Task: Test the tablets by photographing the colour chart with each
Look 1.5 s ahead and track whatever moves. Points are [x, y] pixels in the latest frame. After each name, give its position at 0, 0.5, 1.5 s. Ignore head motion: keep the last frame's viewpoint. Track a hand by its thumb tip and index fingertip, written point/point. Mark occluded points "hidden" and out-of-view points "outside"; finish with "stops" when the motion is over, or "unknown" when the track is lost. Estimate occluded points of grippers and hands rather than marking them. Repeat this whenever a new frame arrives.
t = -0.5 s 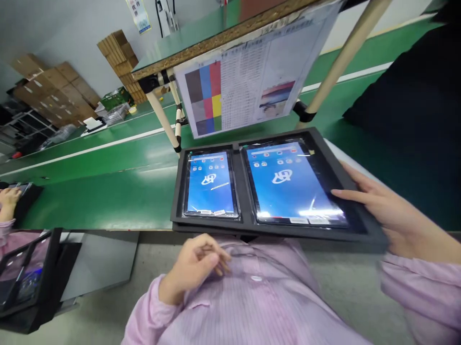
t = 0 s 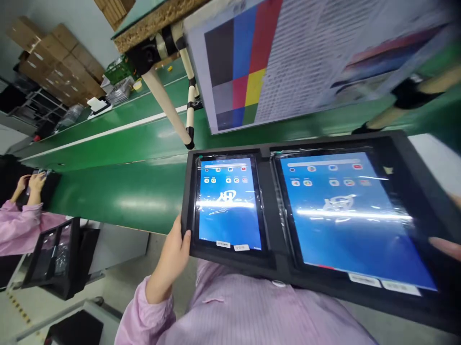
left hand: [187, 226]/[186, 208] [201, 185]/[207, 172] [202, 176]/[203, 168]

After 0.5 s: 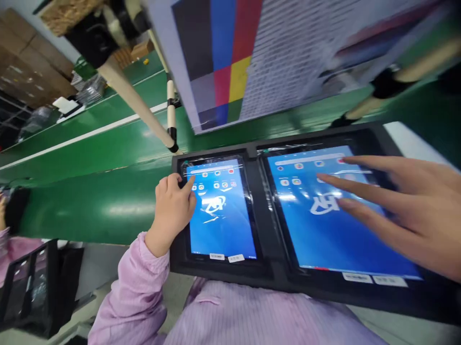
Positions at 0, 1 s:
left hand: [188, 192]/[193, 176] [188, 182]/[189, 172]

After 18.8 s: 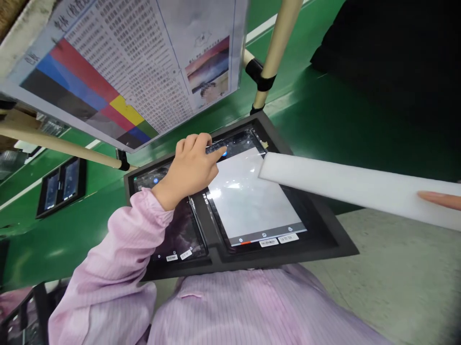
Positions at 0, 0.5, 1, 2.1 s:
left hand: [210, 163]/[226, 153] [158, 181]/[163, 168] [142, 206]/[149, 197] [141, 177]/[143, 186]

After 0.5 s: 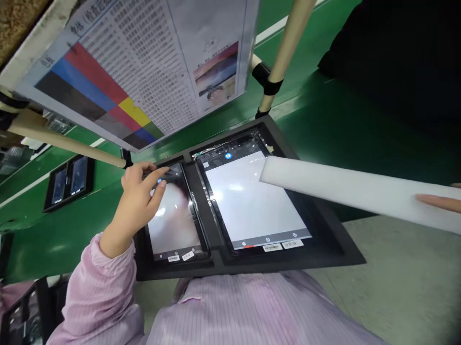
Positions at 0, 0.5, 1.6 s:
left hand: [163, 181]/[168, 169] [146, 206]/[153, 197] [145, 177]/[147, 185]

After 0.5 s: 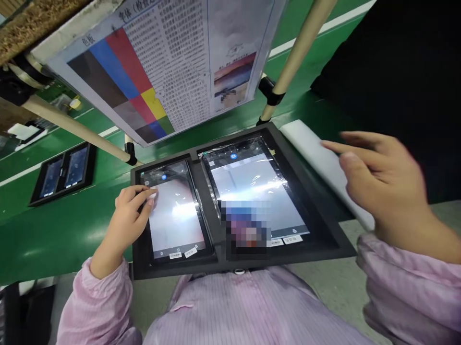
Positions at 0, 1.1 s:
left hand: [151, 200]/[157, 192] [150, 172]/[150, 181]
right hand: [336, 160]/[318, 149] [315, 197]/[301, 172]

